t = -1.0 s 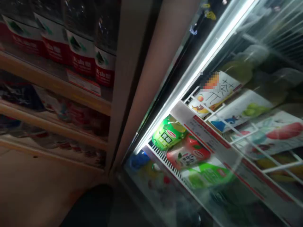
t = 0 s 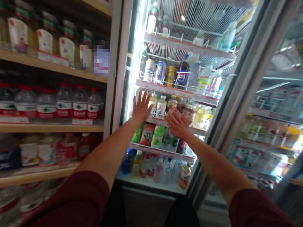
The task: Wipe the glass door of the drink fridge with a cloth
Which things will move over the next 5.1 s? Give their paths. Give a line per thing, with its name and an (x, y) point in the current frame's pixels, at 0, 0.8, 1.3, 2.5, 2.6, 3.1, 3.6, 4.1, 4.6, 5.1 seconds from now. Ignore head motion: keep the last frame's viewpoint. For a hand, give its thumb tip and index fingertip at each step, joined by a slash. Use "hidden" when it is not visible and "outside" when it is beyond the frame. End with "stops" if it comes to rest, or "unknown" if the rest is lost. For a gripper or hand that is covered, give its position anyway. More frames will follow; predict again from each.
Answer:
beige cloth with brown spots: (178, 118) (212, 102) (188, 100) (177, 75) (169, 74) (166, 73) (171, 79) (150, 72) (143, 81) (170, 119)
left hand: (151, 105)/(150, 93) (154, 105)/(147, 94) (153, 106)/(148, 94) (183, 86)/(187, 73) (177, 83)/(178, 70) (177, 84)/(178, 72) (181, 88)/(179, 77) (159, 79)/(159, 68) (156, 85)/(149, 74) (169, 127)/(178, 127)
right hand: (172, 123)/(168, 114) (198, 106)/(200, 96) (176, 106)/(175, 95) (205, 115)/(205, 104) stops

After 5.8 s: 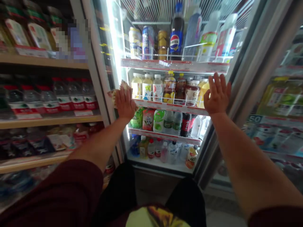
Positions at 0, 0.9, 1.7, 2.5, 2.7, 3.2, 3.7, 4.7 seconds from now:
beige cloth with brown spots: (122, 96) (142, 54) (166, 105) (159, 127) (160, 120) (176, 48) (169, 111) (147, 115)
left hand: (133, 100)/(128, 90) (154, 64)/(154, 49) (168, 114)/(177, 110) (163, 132)/(170, 127) (163, 129)/(171, 126) (186, 64)/(191, 47) (173, 122)/(181, 116) (153, 122)/(159, 115)
right hand: (208, 91)/(208, 76) (208, 91)/(208, 77) (193, 93)/(205, 80) (194, 96)/(200, 82) (194, 96)/(200, 82) (196, 96)/(201, 83) (195, 98)/(200, 85) (195, 98)/(200, 85)

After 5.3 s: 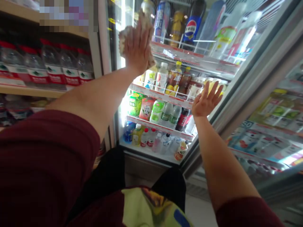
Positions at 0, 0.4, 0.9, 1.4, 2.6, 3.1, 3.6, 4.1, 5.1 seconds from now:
beige cloth with brown spots: (136, 41) (115, 83) (125, 29) (165, 83) (187, 78) (182, 83) (169, 85) (201, 56) (228, 62)
left hand: (147, 50)/(143, 30) (125, 90)/(121, 72) (140, 34)/(130, 16) (173, 100)/(180, 87) (149, 74)/(146, 57) (148, 74)/(145, 59) stops
right hand: (200, 95)/(207, 82) (199, 95)/(206, 82) (200, 95)/(207, 82) (200, 95)/(206, 82) (183, 89)/(180, 76) (173, 94)/(172, 83) (167, 93)/(163, 83) (191, 67)/(197, 51) (216, 69)/(230, 53)

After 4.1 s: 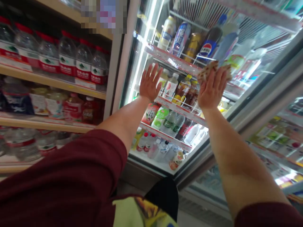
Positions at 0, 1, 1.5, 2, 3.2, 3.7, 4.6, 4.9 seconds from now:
beige cloth with brown spots: (214, 76) (236, 85) (212, 126) (239, 74) (185, 69) (208, 67) (234, 90) (255, 64)
right hand: (203, 84)/(211, 71) (225, 89)/(239, 78) (202, 126)/(215, 118) (225, 79)/(238, 70) (178, 79)/(183, 65) (198, 76)/(205, 61) (218, 96)/(231, 84) (237, 68)/(257, 58)

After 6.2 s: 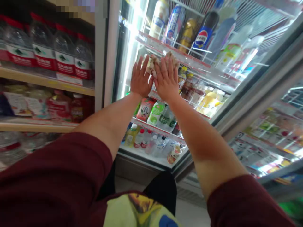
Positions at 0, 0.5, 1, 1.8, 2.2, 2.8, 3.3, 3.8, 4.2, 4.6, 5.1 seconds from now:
beige cloth with brown spots: (163, 66) (230, 40) (178, 89) (227, 101) (232, 76) (169, 73) (171, 85) (161, 25) (136, 56) (120, 85) (129, 31)
left hand: (155, 77)/(153, 63) (154, 78)/(153, 62) (154, 77)/(152, 62) (155, 77)/(152, 62) (154, 77)/(152, 62) (154, 76)/(154, 61) (177, 97)/(182, 84) (171, 45)/(178, 19) (148, 69)/(145, 49) (133, 95)/(131, 81) (143, 36)/(129, 16)
right hand: (155, 79)/(154, 64) (210, 53)/(225, 37) (170, 98)/(171, 87) (215, 99)/(231, 91) (216, 80)/(233, 70) (162, 83)/(164, 69) (189, 91)/(185, 79) (199, 93)/(199, 81) stops

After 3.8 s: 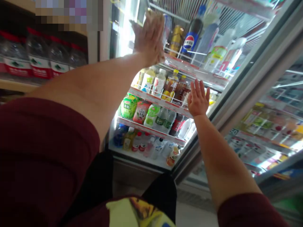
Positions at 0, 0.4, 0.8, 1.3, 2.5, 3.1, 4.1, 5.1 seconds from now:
beige cloth with brown spots: (149, 33) (128, 62) (114, 90) (120, 40) (178, 47) (175, 104) (132, 89) (110, 83)
left hand: (161, 50)/(164, 26) (140, 73)/(136, 55) (127, 99)/(125, 86) (133, 43)/(119, 26) (187, 63)/(191, 44) (174, 119)/(185, 114) (140, 98)/(144, 89) (121, 84)/(110, 72)
right hand: (190, 94)/(189, 82) (190, 95)/(189, 82) (190, 95)/(189, 83) (190, 95)/(189, 84) (195, 94)/(199, 81) stops

